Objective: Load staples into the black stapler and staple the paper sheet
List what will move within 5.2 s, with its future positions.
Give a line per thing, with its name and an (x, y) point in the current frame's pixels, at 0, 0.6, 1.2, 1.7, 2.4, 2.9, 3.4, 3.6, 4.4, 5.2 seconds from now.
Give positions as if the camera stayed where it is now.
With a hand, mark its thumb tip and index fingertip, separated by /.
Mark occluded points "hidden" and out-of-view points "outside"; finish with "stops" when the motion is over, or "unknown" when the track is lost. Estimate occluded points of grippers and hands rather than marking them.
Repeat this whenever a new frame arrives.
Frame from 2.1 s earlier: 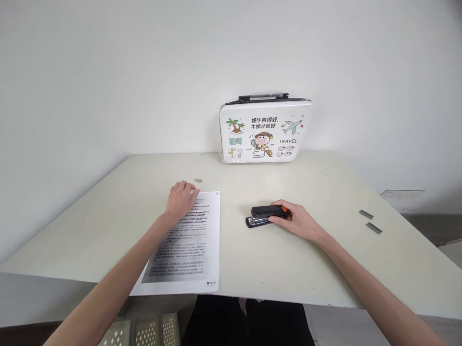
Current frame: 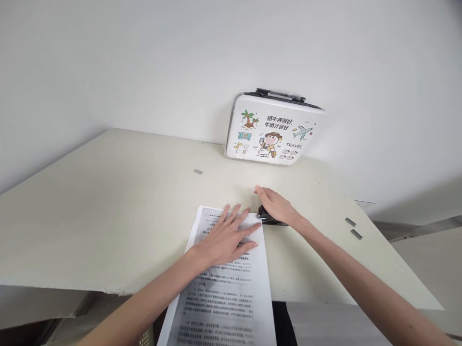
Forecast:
black stapler with orange button: (271, 218) (268, 217) (278, 214) (269, 216) (290, 223) (305, 233) (310, 231) (313, 228) (320, 224) (313, 222)
printed paper sheet: (222, 276) (222, 275) (223, 270) (214, 279) (211, 274) (226, 258) (238, 251) (259, 235) (306, 217) (312, 220)
left hand: (257, 247)/(262, 226) (257, 247)/(263, 226) (257, 245)/(263, 225) (247, 245)/(253, 226) (189, 239)/(196, 212) (201, 226)/(204, 206) (216, 258)/(226, 227) (240, 240)/(246, 215) (294, 218)/(291, 203) (270, 220)/(268, 205)
right hand: (258, 186)/(254, 198) (256, 191)/(254, 199) (254, 195)/(251, 193) (268, 194)/(264, 210) (299, 230)/(296, 225) (314, 240)/(311, 236) (321, 241)/(318, 233) (324, 239)/(321, 232) (329, 234)/(329, 226) (321, 231)/(321, 225)

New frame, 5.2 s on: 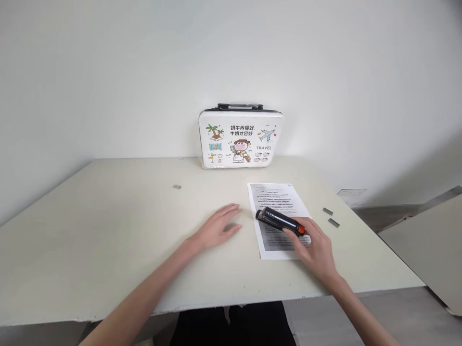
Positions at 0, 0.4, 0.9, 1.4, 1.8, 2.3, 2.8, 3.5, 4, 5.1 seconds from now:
black stapler with orange button: (280, 221) (232, 209) (222, 208) (223, 207) (223, 209) (219, 211) (226, 203) (222, 198) (174, 197) (177, 190)
left hand: (241, 226)/(243, 211) (196, 203)/(200, 205) (195, 202)/(197, 203) (192, 196)/(196, 201) (188, 195)/(195, 198) (191, 202)/(204, 203) (194, 203)/(197, 198) (201, 206)/(202, 210) (190, 206)/(195, 209) (202, 200)/(210, 201)
right hand: (288, 229)/(288, 223) (239, 213)/(241, 209) (239, 201)/(232, 203) (239, 201)/(234, 203) (231, 213)/(232, 206) (233, 216)/(222, 220) (241, 209)/(234, 206) (227, 204)/(232, 199) (182, 196)/(186, 190) (314, 220)/(315, 215)

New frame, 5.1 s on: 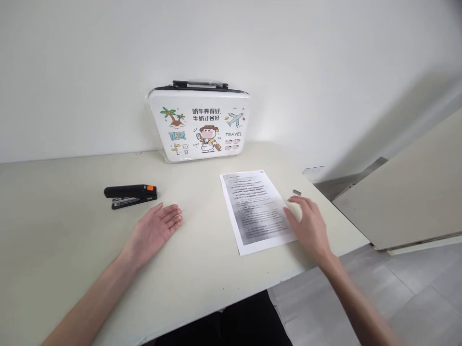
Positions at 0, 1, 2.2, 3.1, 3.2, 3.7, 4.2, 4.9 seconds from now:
black stapler with orange button: (131, 195) (131, 195) (131, 195) (131, 195) (131, 195) (128, 201) (115, 235) (239, 230)
printed paper sheet: (258, 208) (208, 258) (129, 287) (126, 292) (127, 291) (119, 301) stops
left hand: (164, 206)/(175, 206) (195, 240)/(197, 223) (132, 204)/(132, 194) (154, 243)/(160, 219) (150, 260)/(157, 231) (128, 204)/(126, 192) (111, 243)/(115, 230) (234, 243)/(230, 218)
right hand: (286, 208)/(286, 203) (217, 273)/(208, 262) (226, 206)/(226, 211) (258, 202)/(257, 193) (277, 204)/(284, 189) (281, 200)/(294, 185) (274, 210)/(271, 196) (261, 217)/(251, 212)

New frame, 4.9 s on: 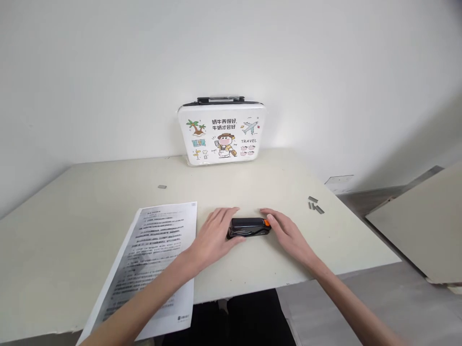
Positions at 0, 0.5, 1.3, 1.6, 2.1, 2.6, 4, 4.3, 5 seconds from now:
printed paper sheet: (153, 264) (145, 258) stops
small strip of staples: (162, 186) (162, 186) (162, 186) (162, 186) (161, 190) (192, 209) hidden hidden hidden
left hand: (243, 237)/(241, 214) (191, 244)/(189, 218) (234, 237)/(232, 234) (213, 241)/(213, 239) (160, 190)/(161, 189) (184, 207)/(185, 208) (215, 233)/(211, 241) (222, 231)/(218, 238) (228, 243)/(222, 241)
right hand: (271, 216)/(262, 212) (269, 218)/(260, 222) (257, 236)/(256, 224) (258, 236)/(258, 225) (257, 235)/(257, 224) (257, 235)/(257, 224) (259, 234)/(258, 223) (259, 234)/(258, 222) (259, 235)/(256, 229)

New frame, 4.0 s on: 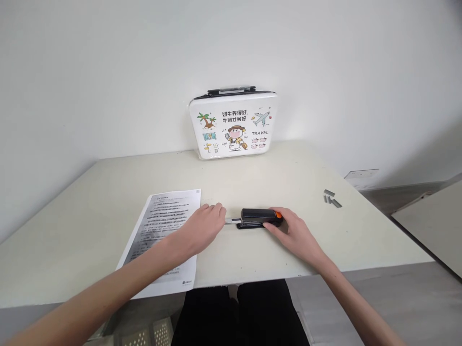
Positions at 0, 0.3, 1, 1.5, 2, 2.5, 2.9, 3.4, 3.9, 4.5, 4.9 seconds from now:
black stapler with orange button: (260, 218) (260, 218) (260, 223) (260, 222) (259, 224) (258, 223) (262, 218) (256, 218) (251, 216) stops
printed paper sheet: (165, 238) (165, 238) (165, 238) (165, 238) (162, 241) (193, 269) (208, 279) (208, 277) (211, 273) stops
left hand: (225, 220)/(221, 228) (232, 219)/(227, 225) (237, 230)/(232, 228) (246, 229)/(240, 221) (184, 190)/(180, 191) (215, 207)/(210, 207) (224, 214)/(219, 210) (232, 249)/(242, 229) (234, 252)/(242, 232) (235, 250)/(243, 229) (235, 249)/(245, 228)
right hand: (268, 223)/(268, 212) (268, 223)/(268, 212) (269, 223)/(266, 218) (268, 225)/(265, 221) (268, 226)/(265, 219) (268, 226)/(265, 220) (267, 222)/(267, 216) (249, 192)/(248, 198) (237, 190)/(239, 199) (235, 190)/(236, 198) (233, 192)/(235, 200)

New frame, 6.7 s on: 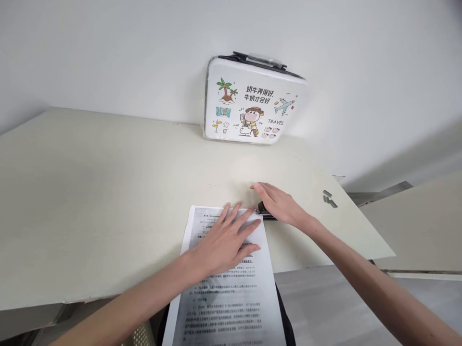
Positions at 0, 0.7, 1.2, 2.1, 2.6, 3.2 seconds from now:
black stapler with orange button: (269, 211) (265, 213) (260, 213) (276, 213) (299, 220) (319, 207)
printed paper sheet: (225, 273) (225, 273) (224, 272) (218, 280) (209, 275) (279, 209)
right hand: (257, 184)/(251, 195) (256, 185)/(251, 196) (254, 190)/(249, 194) (282, 191)/(274, 210) (309, 229)/(302, 218) (336, 219)/(322, 212)

